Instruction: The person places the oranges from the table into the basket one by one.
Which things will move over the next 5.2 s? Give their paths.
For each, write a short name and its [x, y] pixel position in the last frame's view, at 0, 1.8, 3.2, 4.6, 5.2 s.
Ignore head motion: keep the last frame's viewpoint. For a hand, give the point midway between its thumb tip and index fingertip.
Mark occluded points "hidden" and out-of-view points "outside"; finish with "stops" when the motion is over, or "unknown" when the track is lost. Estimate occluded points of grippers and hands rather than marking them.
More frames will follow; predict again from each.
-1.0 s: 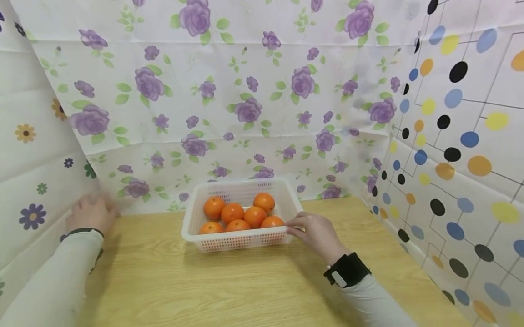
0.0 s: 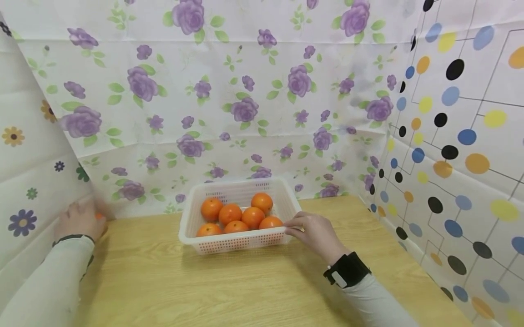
orange: [97, 219] hidden [102, 225] [116, 214] [130, 214]

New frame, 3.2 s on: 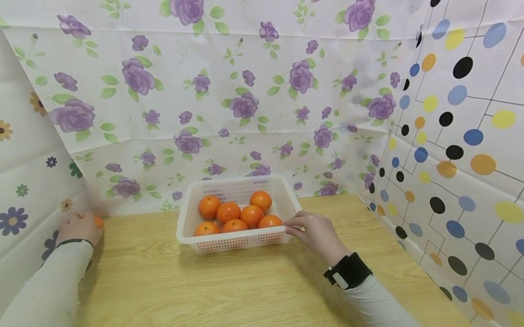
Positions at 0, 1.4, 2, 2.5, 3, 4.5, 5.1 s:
orange: [96, 223] [110, 213] [126, 213] [141, 211] [151, 209] [198, 206] [211, 203]
left hand: [93, 223] [112, 209] [129, 207] [143, 207] [155, 205] [201, 204] [214, 202]

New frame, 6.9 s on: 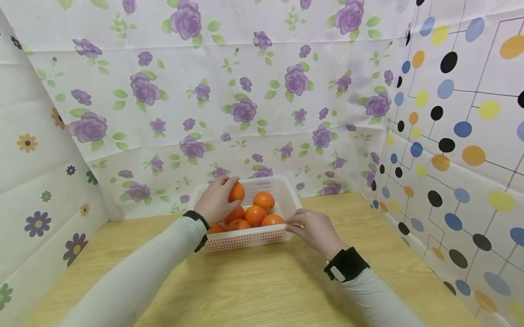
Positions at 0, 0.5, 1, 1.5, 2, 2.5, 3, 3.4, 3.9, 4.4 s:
orange: [235, 192] [240, 193] [244, 190] [246, 191] [247, 192] [250, 203] stops
left hand: [237, 189] [242, 189] [246, 186] [246, 188] [247, 188] [243, 187] [237, 188] [230, 189] [210, 194] [194, 203]

